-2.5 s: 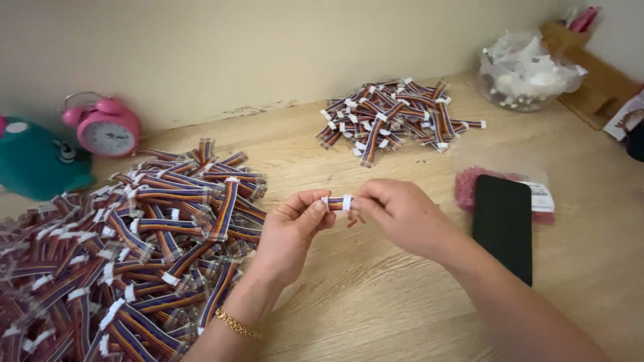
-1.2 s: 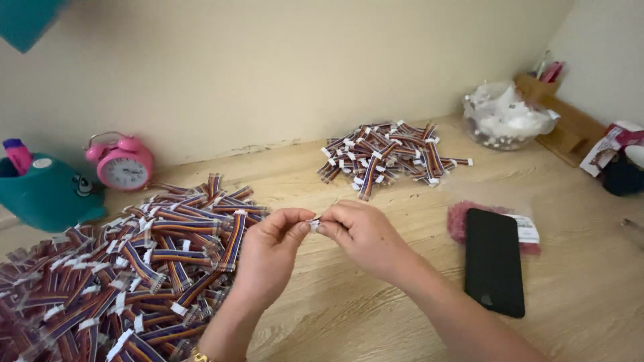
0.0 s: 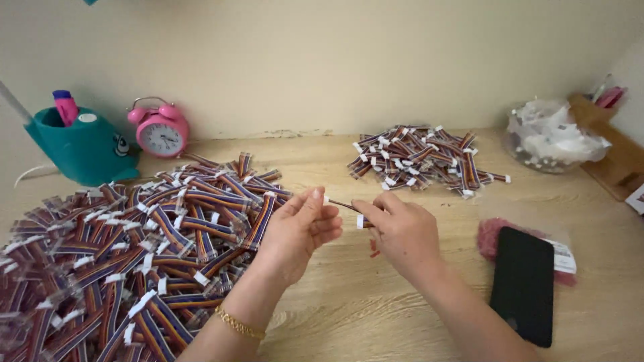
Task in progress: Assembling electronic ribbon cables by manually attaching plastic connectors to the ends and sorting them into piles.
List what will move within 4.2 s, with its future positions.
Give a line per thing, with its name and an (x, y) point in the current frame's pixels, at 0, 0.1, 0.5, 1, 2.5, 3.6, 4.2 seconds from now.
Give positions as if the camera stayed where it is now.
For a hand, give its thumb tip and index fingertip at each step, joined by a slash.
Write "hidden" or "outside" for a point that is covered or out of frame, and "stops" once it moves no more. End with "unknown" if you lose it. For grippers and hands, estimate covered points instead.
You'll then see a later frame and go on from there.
striped ribbon cable with wide white connector: (368, 222) (368, 224) (402, 206) (411, 194) (395, 231) (382, 221) (379, 224)
striped ribbon cable: (345, 206) (344, 207) (350, 197) (363, 213) (358, 207) (354, 221) (356, 227)
left hand: (320, 191)/(326, 191) (319, 196)/(321, 197) (317, 200)/(319, 198) (342, 218)/(342, 212) (327, 213)/(330, 210) (342, 221)/(344, 216) (351, 223)/(352, 217)
right hand: (373, 219)/(360, 204) (378, 214)/(359, 204) (379, 216)/(386, 169) (381, 193)/(382, 198) (388, 242)/(392, 234) (362, 238)/(357, 219) (363, 241)/(358, 222)

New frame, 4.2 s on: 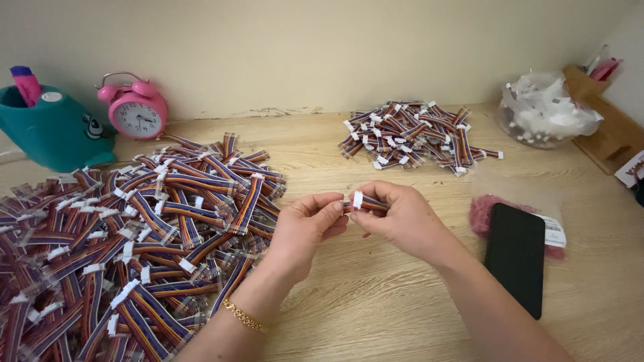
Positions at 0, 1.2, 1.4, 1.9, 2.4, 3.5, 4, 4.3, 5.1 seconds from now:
striped ribbon cable with wide white connector: (370, 203) (373, 204) (372, 206) (367, 202) (363, 212) (361, 203) (390, 157) (387, 158) (408, 150)
striped ribbon cable: (347, 207) (351, 209) (350, 208) (344, 206) (354, 208) (337, 192) (190, 186) stops
left hand: (342, 203)/(342, 197) (343, 206)/(332, 188) (339, 206)/(331, 190) (332, 205)/(328, 190) (339, 206)/(342, 199) (317, 195)/(318, 182) (154, 134)/(141, 116) (306, 182)/(313, 167) (348, 208)/(342, 172)
right hand: (355, 221)/(348, 202) (348, 220)/(348, 203) (348, 221)/(346, 204) (352, 217)/(346, 200) (356, 209)/(358, 218) (367, 212)/(357, 216) (379, 159)/(390, 159) (377, 164)/(388, 168) (385, 163)/(384, 175)

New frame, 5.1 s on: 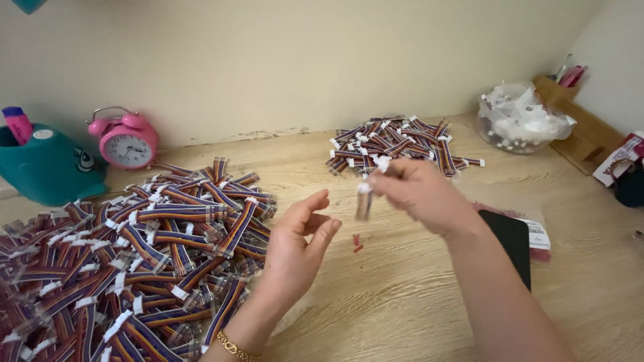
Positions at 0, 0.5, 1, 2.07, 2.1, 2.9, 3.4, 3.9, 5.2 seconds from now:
striped ribbon cable with wide white connector: (388, 166) (362, 207) (376, 198) (371, 210) (372, 209) (347, 224) (359, 226) (357, 222) (351, 225)
striped ribbon cable: (364, 201) (328, 209) (327, 203) (330, 209) (329, 211) (329, 230) (335, 237) (332, 225) (331, 230)
left hand: (335, 226)/(327, 191) (307, 207)/(304, 202) (294, 207)/(297, 202) (301, 211)/(303, 205) (303, 212)/(305, 206) (328, 220)/(334, 221) (334, 226)/(336, 234) (320, 218)/(326, 215) (327, 227)/(314, 206)
right hand: (367, 180)/(368, 191) (341, 226)/(348, 222) (358, 217)/(361, 205) (348, 224)/(346, 223) (349, 223)/(347, 223) (338, 231)/(331, 219) (342, 242)/(333, 224) (340, 236)/(335, 218) (333, 239)/(327, 218)

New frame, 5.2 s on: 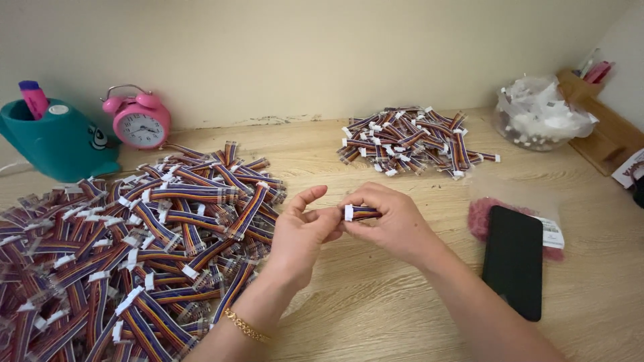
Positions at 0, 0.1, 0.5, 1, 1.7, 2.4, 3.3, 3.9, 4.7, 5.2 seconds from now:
striped ribbon cable with wide white connector: (362, 212) (364, 211) (363, 212) (358, 214) (360, 211) (356, 210) (399, 169) (353, 144) (363, 197) (375, 188)
striped ribbon cable: (341, 216) (342, 215) (342, 214) (338, 214) (349, 206) (348, 199) (237, 163) hidden hidden hidden
striped ribbon cable: hidden hidden hidden hidden hidden hidden hidden hidden (361, 216) (333, 198)
left hand: (337, 214)/(324, 193) (336, 214)/(324, 192) (333, 208)/(330, 197) (331, 210)/(327, 195) (337, 206)/(337, 195) (330, 203)/(332, 194) (198, 156)/(204, 144) (293, 180)/(298, 165) (336, 204)/(334, 189) (306, 197)/(310, 192)
right hand: (343, 226)/(338, 204) (344, 225)/(338, 205) (344, 225)/(337, 206) (343, 225)/(336, 208) (355, 210)/(359, 222) (356, 208)/(362, 222) (381, 178)/(385, 172) (348, 149)/(354, 144) (344, 212)/(344, 209) (354, 200)/(356, 199)

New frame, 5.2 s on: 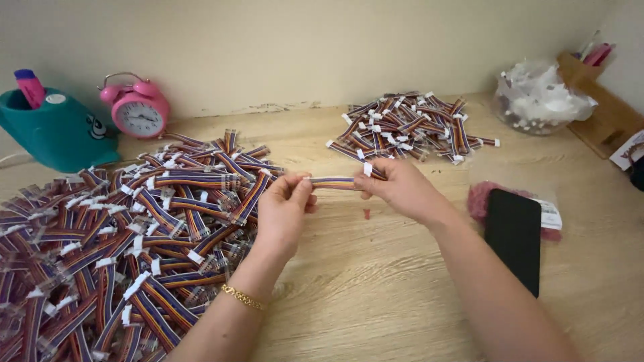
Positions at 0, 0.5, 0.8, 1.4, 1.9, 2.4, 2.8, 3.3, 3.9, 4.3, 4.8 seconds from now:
striped ribbon cable with wide white connector: (375, 172) (371, 208) (374, 204) (373, 202) (376, 201) (389, 183) (387, 179) (386, 174) (368, 193) (370, 197) (364, 200)
striped ribbon cable: (334, 183) (333, 175) (339, 180) (341, 180) (340, 181) (332, 175) (339, 184) (344, 191) (344, 196) (347, 203) (342, 203)
small red plastic piece: (367, 213) hidden hidden hidden hidden (368, 192) (361, 171) stops
left hand: (307, 182)/(311, 178) (301, 177)/(303, 173) (309, 181)/(310, 176) (309, 180)/(310, 175) (309, 182)/(311, 177) (301, 180)/(302, 178) (314, 186)/(315, 181) (325, 191)/(326, 186) (338, 198)/(333, 186) (343, 202)/(336, 188) (342, 202)/(338, 191)
right hand: (355, 185)/(357, 183) (365, 225)/(366, 214) (368, 222)/(365, 203) (366, 216)/(365, 206) (379, 213)/(370, 204) (374, 198)/(369, 192) (368, 190)/(362, 187) (361, 196)/(359, 185) (353, 205)/(348, 191) (353, 211)/(348, 201) (347, 213)/(343, 200)

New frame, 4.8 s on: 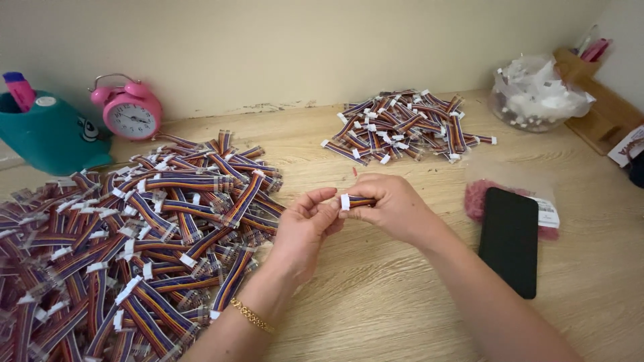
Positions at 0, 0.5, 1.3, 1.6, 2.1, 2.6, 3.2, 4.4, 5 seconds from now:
striped ribbon cable with wide white connector: (358, 202) (360, 197) (354, 203) (346, 204) (389, 157) (356, 161) (353, 172) (376, 178) (370, 174)
striped ribbon cable: (337, 204) (338, 198) (343, 195) (340, 196) (193, 170) (189, 182) stops
striped ribbon cable: (344, 153) (344, 153) (344, 153) (344, 153) (344, 153) (344, 153) (344, 153) (338, 183) (322, 163)
left hand: (336, 204)/(332, 193) (331, 200)/(332, 190) (331, 199)/(335, 190) (331, 200)/(333, 191) (139, 135)/(124, 125) (305, 189)/(312, 170) (322, 206)/(326, 190) (314, 184)/(317, 179) (293, 177)/(295, 174)
right hand: (340, 215)/(337, 202) (356, 196)/(358, 203) (354, 199)/(362, 210) (348, 200)/(353, 213) (374, 161)/(378, 162) (355, 169)/(358, 169) (354, 187)/(361, 183) (356, 189)/(359, 192) (360, 194)/(365, 184)

